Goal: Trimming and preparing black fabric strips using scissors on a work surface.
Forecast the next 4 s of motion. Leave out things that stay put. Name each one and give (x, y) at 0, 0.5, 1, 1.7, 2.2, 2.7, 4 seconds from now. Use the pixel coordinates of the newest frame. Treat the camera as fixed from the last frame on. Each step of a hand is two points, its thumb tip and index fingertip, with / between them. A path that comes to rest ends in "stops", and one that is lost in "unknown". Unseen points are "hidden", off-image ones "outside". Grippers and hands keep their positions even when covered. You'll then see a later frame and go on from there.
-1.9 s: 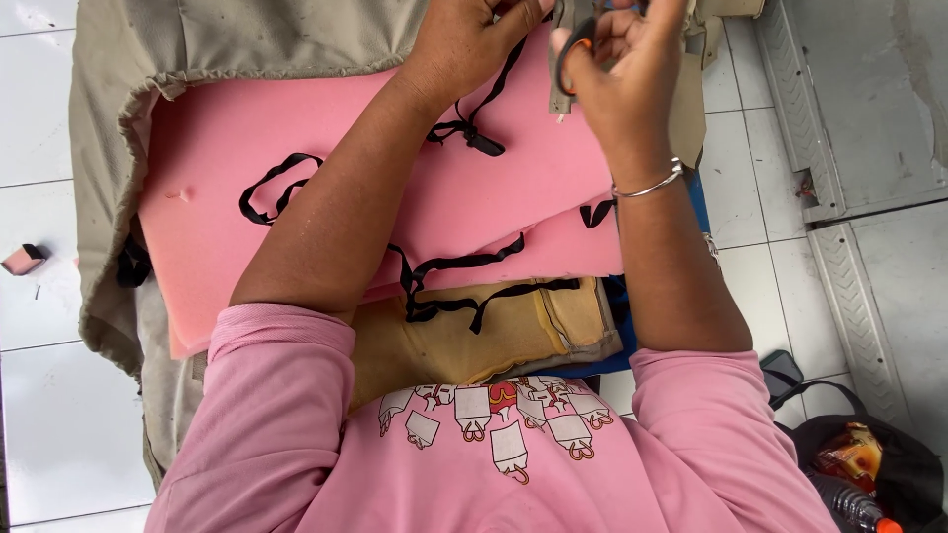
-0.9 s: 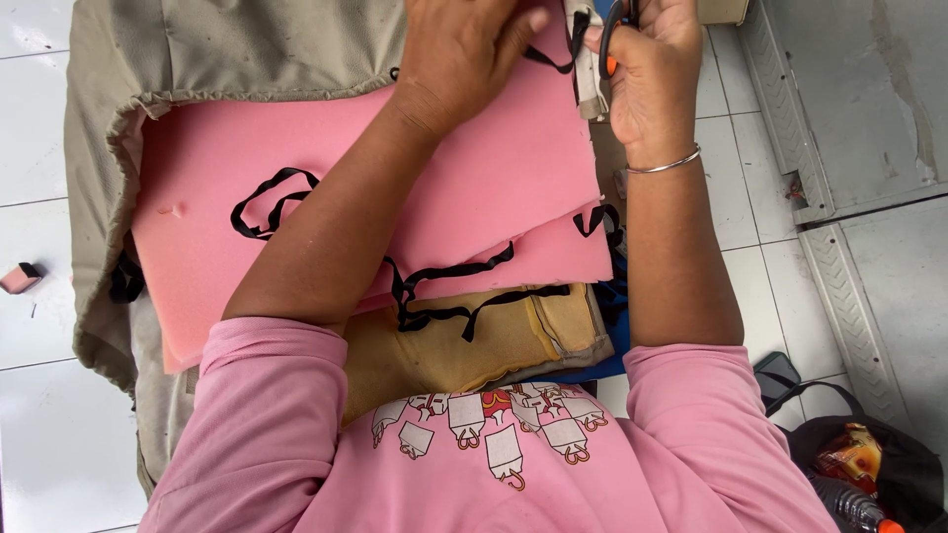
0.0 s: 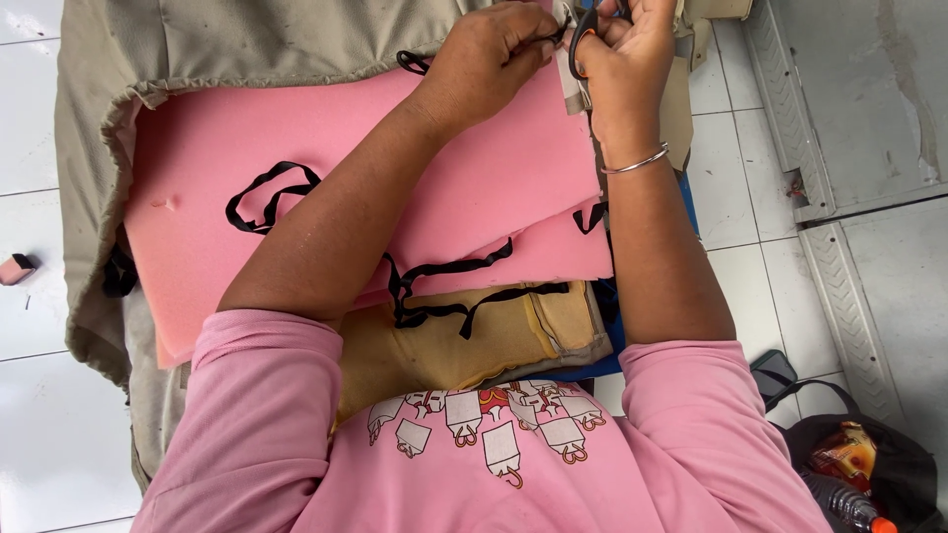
black and orange scissors: (585, 30) (587, 29) (587, 29) (590, 90) (568, 71) (472, 136) (472, 136)
tangle of black fabric strips: (545, 37) (530, 59) (527, 87) (499, 68) hidden hidden (415, 128)
beige fabric cover: (166, 56) (171, 52) (185, 48) (164, 53) (100, 68) stops
left hand: (544, 46)/(545, 50) (559, 45)/(563, 34) (562, 41)/(541, 52) (519, 20)/(508, 20) unknown
right hand: (578, 40)/outside (572, 40)/outside (565, 38)/outside (589, 87)/(574, 107) (549, 94)/(556, 76) (482, 68)/(481, 39) (473, 38)/(486, 58)

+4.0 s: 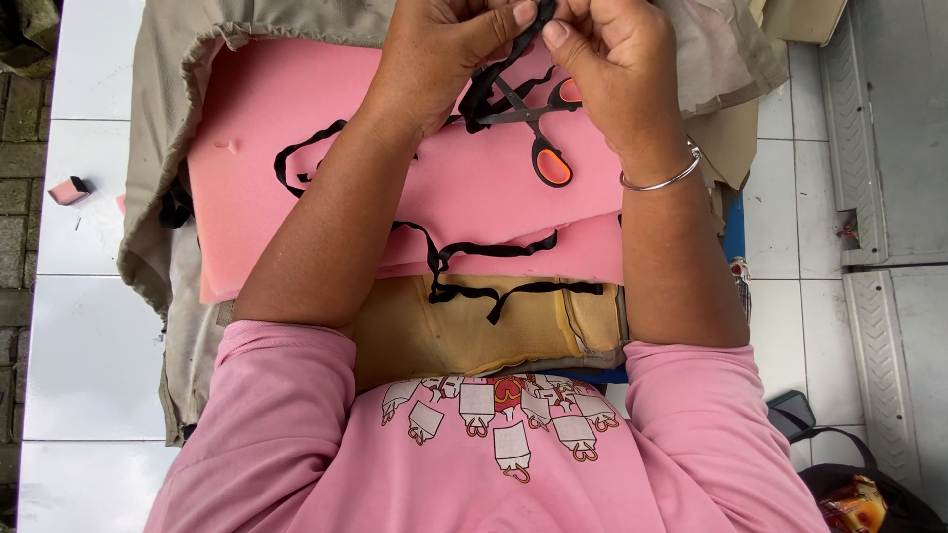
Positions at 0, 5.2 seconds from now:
left hand: (534, 5)/(494, 29) outside/(444, 11)
right hand: (554, 17)/(564, 38) outside/(614, 15)

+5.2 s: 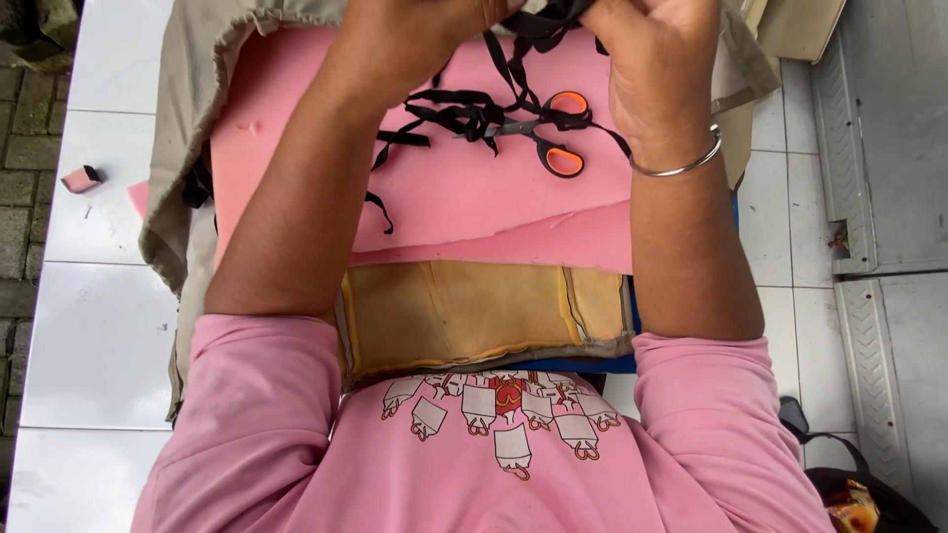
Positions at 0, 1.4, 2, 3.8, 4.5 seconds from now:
left hand: outside/(470, 7) (509, 8)/(511, 48) (522, 18)/(510, 20) (503, 7)/(470, 40) (523, 35)/(514, 31)
right hand: outside/(626, 16) (542, 17)/outside outside (521, 43)/(529, 23) (540, 14)/(543, 20)

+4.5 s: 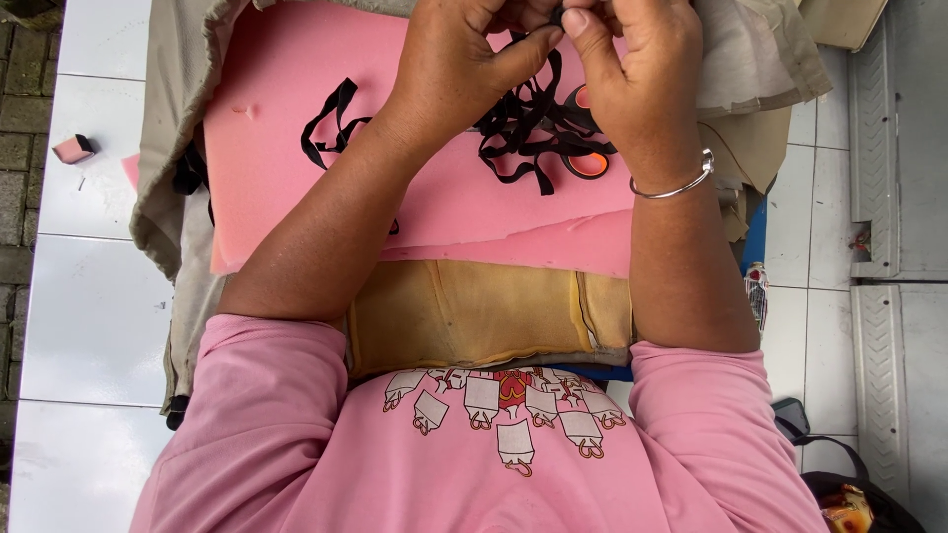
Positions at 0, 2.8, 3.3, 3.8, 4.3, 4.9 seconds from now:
black and orange scissors: (575, 138) (616, 68) (572, 102) (563, 96) stops
tangle of black fabric strips: (526, 118) (528, 134) (503, 115) (503, 101) stops
left hand: (554, 28)/(544, 25) (579, 44)/(578, 51) outside/(514, 38) (525, 5)/outside outside outside
right hand: (576, 5)/(579, 12) outside/(603, 53) (570, 20)/(557, 81) (551, 35)/(559, 55) (546, 41)/(549, 60) (551, 34)/(555, 57)

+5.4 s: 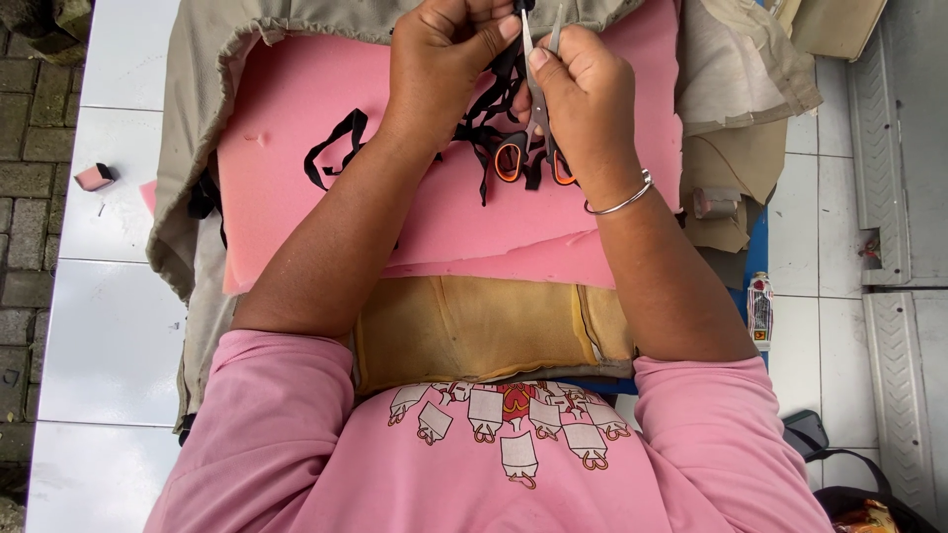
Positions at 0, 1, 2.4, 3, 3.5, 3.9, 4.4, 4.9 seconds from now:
black and orange scissors: (538, 113) (558, 120) (588, 110) (580, 125) stops
tangle of black fabric strips: (489, 118) (501, 120) (517, 127) stops
left hand: (518, 21)/(506, 24) (516, 16)/(522, 21) (532, 36)/(528, 36) (536, 41)/(519, 37) (533, 31)/(520, 36) (528, 28)/(525, 26) (527, 24)/(510, 31) (532, 32)/(520, 20)
right hand: (534, 53)/(531, 71) (542, 54)/(558, 83) (578, 38)/(572, 69) (563, 63)/(583, 91) (565, 63)/(575, 90) (552, 61)/(554, 80) (563, 61)/(577, 91) (564, 63)/(565, 83)

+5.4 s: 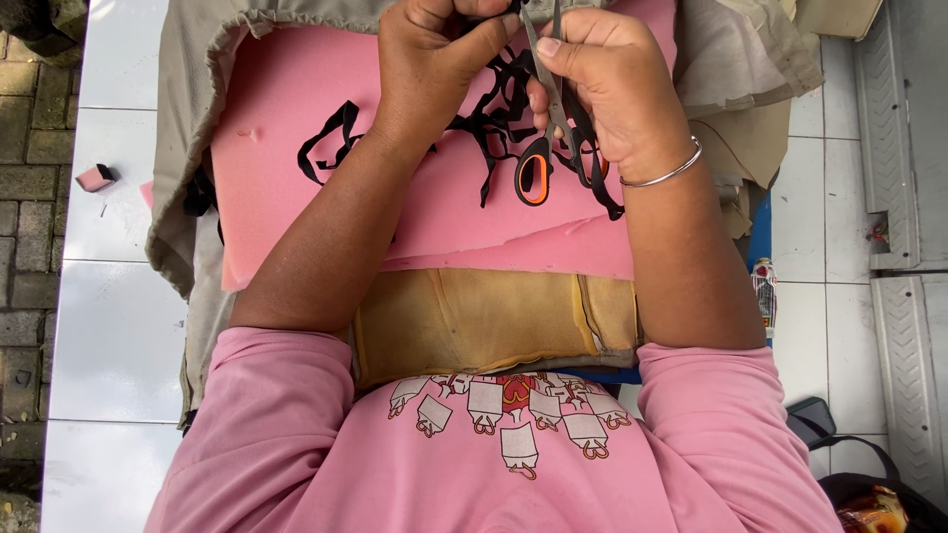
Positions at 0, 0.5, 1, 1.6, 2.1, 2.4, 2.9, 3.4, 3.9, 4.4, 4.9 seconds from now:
black and orange scissors: (557, 116) (564, 112) (551, 107) (579, 80) (587, 101) (598, 133) (574, 113) (579, 112) (585, 109) (583, 127) (565, 131)
tangle of black fabric strips: (501, 116) (500, 117) (493, 116) (497, 113) (501, 112) (515, 137) (511, 132) (513, 128) (524, 129) (533, 136) (520, 135)
left hand: (514, 17)/(504, 9) (524, 26)/(511, 16) outside/(450, 30) outside/(462, 25) (500, 1)/(479, 25) (546, 45)/(585, 25) (528, 12)/(522, 27) (526, 5)/(523, 11) (529, 16)/(518, 32) (514, 23)/(517, 29) (492, 22)/(509, 21)
right hand: (537, 46)/(545, 66) (549, 49)/(549, 64) (533, 91)/(533, 57) (567, 12)/(548, 27) (557, 14)/(539, 42) outside/(570, 132) (556, 18)/(515, 89) (538, 30)/(523, 61) (544, 45)/(534, 78) (533, 47)/(537, 78) (519, 38)/(521, 72)

